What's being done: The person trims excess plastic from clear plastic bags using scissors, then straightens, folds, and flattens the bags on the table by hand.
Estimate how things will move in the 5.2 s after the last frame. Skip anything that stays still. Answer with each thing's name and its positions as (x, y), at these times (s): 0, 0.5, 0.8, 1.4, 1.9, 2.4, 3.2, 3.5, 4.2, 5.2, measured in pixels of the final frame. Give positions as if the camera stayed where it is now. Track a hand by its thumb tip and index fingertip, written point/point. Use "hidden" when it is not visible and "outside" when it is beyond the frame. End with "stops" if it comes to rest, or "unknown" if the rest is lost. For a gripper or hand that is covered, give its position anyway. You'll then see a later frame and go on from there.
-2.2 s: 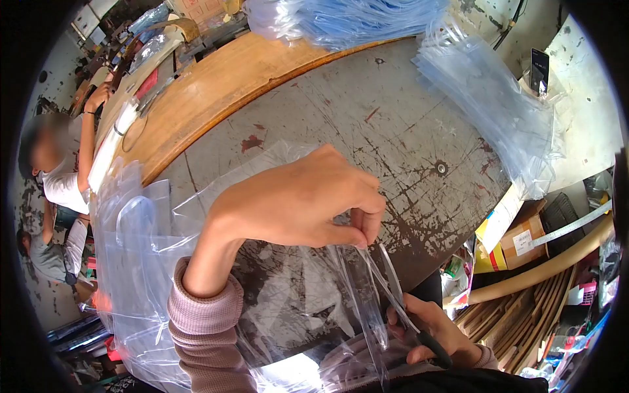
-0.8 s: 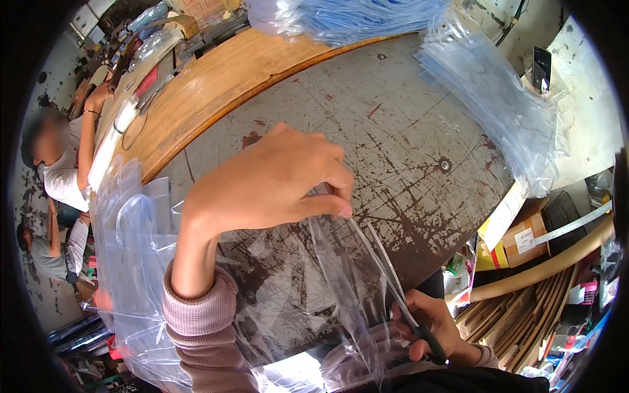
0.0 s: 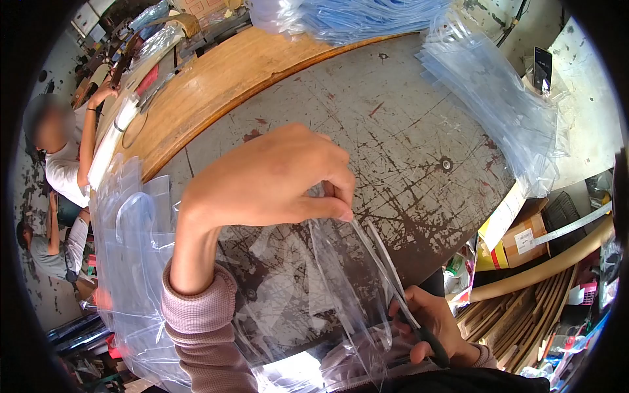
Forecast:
black-handled scissors: (402, 307) (404, 306) (407, 305) (408, 304) (409, 303) (409, 303) (410, 299) (411, 305) (413, 303) (417, 302)
clear plastic bag with handles: (295, 275) (293, 276) (297, 275) (296, 277) (295, 279) (296, 277) (292, 273) (303, 273) (311, 271) (309, 283)
left hand: (341, 222)/(336, 207) (337, 205)/(329, 189) (345, 219)/(332, 202) (346, 218)/(333, 201) (348, 222)/(338, 206) (353, 226)/(334, 206) (347, 206)/(324, 183) (357, 211)/(330, 192) (359, 210)/(337, 191) (368, 217)/(346, 202)
right hand: (408, 365)/(390, 312) (406, 359)/(393, 308) (412, 359)/(396, 307) (415, 362)/(397, 311) (413, 361)/(397, 309) (419, 356)/(395, 303) (418, 356)/(398, 307) (422, 358)/(397, 305) (424, 358)/(398, 311) (421, 350)/(397, 301)

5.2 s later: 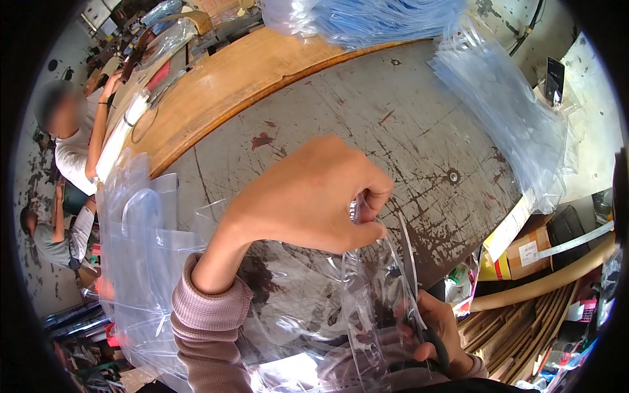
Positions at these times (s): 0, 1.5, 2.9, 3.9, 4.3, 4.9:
black-handled scissors: (416, 312) (410, 311) (412, 316) (414, 314) (430, 298) (445, 286)
clear plastic bag with handles: (310, 290) (309, 288) (311, 283) (308, 294) (306, 287) (296, 282)
left hand: (372, 228)/(351, 213) (376, 237)/(348, 218) (364, 245)/(338, 220) (374, 258)/(359, 226) (354, 221)/(349, 207) (365, 229)/(370, 228)
right hand: (414, 360)/(396, 310) (407, 365)/(395, 306) (403, 372)/(396, 314) (433, 356)/(393, 317) (444, 352)/(403, 310) (450, 334)/(422, 294)

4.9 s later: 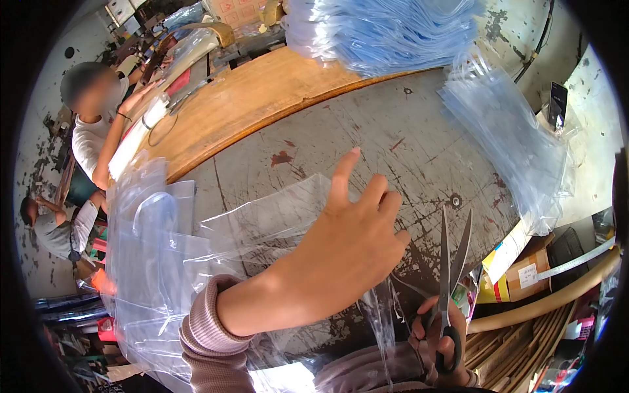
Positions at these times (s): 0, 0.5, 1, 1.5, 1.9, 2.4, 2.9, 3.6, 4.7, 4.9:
black-handled scissors: (444, 300) (442, 300) (440, 299) (437, 306) (444, 306) (465, 302) (426, 323) (414, 322) (417, 327) (417, 327)
clear plastic bag with handles: (310, 290) (307, 303) (306, 310) (310, 297) (312, 299) (320, 304) (320, 305) (317, 296) (336, 311) (337, 311)
left hand: (375, 245)/(379, 245) (374, 249)/(379, 256) (379, 253)/(380, 259) (380, 261)/(380, 261) (384, 265)/(387, 263) (384, 267)/(388, 266) (385, 264)/(389, 263) (365, 240)/(386, 197) (385, 275)/(381, 249) (385, 275)/(380, 249)
right hand: (448, 341)/(423, 307) (438, 337)/(420, 310) (429, 336)/(421, 307) (423, 345)/(418, 310) (444, 341)/(425, 307) (474, 342)/(447, 303) (411, 374)/(422, 325) (411, 364)/(406, 330) (406, 376)/(404, 325) (404, 377)/(404, 324)

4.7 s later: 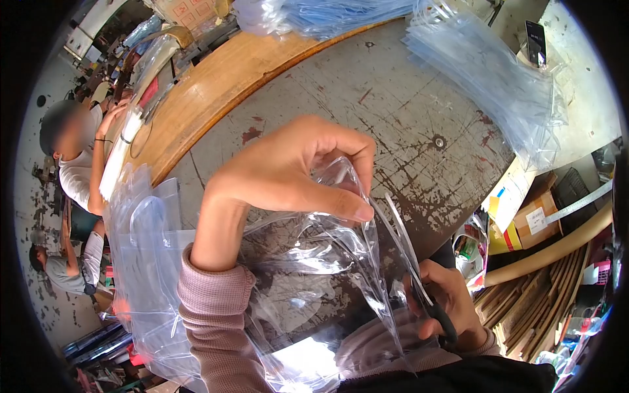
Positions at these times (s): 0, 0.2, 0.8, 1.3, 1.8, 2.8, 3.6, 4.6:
black-handled scissors: (419, 285) (419, 285) (420, 285) (422, 286) (423, 288) (424, 282) (437, 127) (431, 121)
clear plastic bag with handles: (314, 275) (315, 275) (312, 275) (315, 276) (320, 274) (319, 275) (301, 297) (349, 312)
left hand: (362, 227)/(352, 199) (361, 227)/(351, 200) (360, 225)/(351, 196) (366, 230)/(343, 159) (366, 229)/(344, 152) (363, 220)/(347, 142) (238, 118)/(226, 120) (314, 336)/(266, 326)
right hand: (414, 341)/(407, 284) (412, 343)/(406, 284) (429, 344)/(410, 288) (426, 351)/(406, 286) (416, 347)/(410, 286) (422, 345)/(408, 283) (459, 165)/(466, 128) (381, 258)/(383, 245)

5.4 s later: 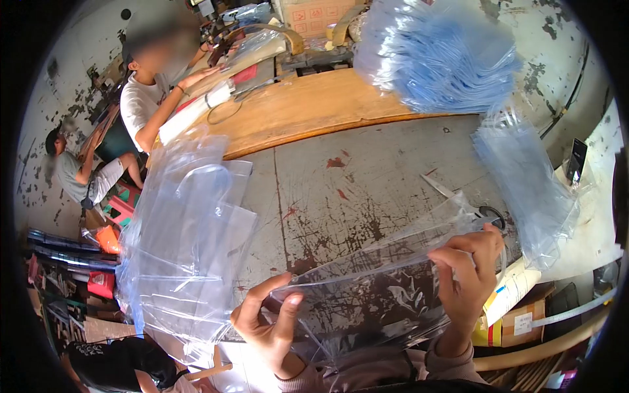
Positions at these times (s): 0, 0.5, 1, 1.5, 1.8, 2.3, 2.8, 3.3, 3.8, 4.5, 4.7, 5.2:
clear plastic bag with handles: (374, 290) (371, 282) (380, 282) (379, 278) (386, 274) (394, 281) (373, 262) (371, 241) (376, 240) (372, 234) (371, 232) (356, 238)
left hand: (302, 292)/(283, 276) (279, 287)/(264, 273) (333, 300)/(319, 262) (359, 303)/(349, 266) (355, 302)/(347, 263) (305, 289)/(291, 279) (280, 303)/(262, 280) (280, 269)/(265, 250) (294, 274)/(272, 245) (297, 276)/(290, 252) (300, 276)/(291, 252) (354, 308)/(305, 261)
right hand: (436, 256)/(434, 254) (422, 261)/(442, 231) (354, 309)/(367, 250) unknown

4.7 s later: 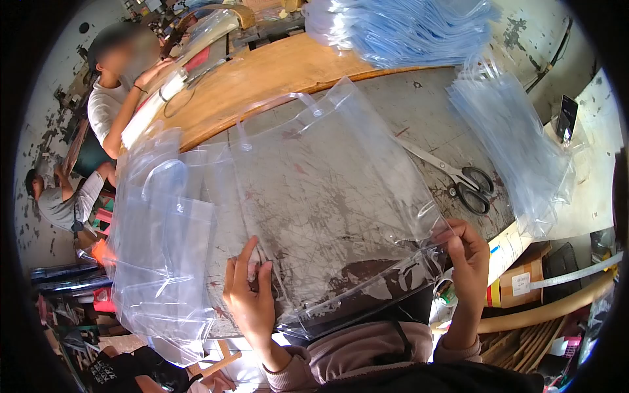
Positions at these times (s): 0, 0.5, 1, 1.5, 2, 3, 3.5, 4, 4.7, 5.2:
clear plastic bag with handles: (334, 208) (316, 218) (313, 214) (311, 209) (311, 209) (307, 208) (306, 207) (307, 208) (352, 222) (540, 129)
left hand: (266, 265)/(252, 240) (321, 298)/(264, 250) (376, 310)/(355, 253) stops
right hand: (443, 242)/(439, 235) (436, 258)/(442, 221) (360, 273)/(367, 202) (360, 265)/(368, 202) unknown

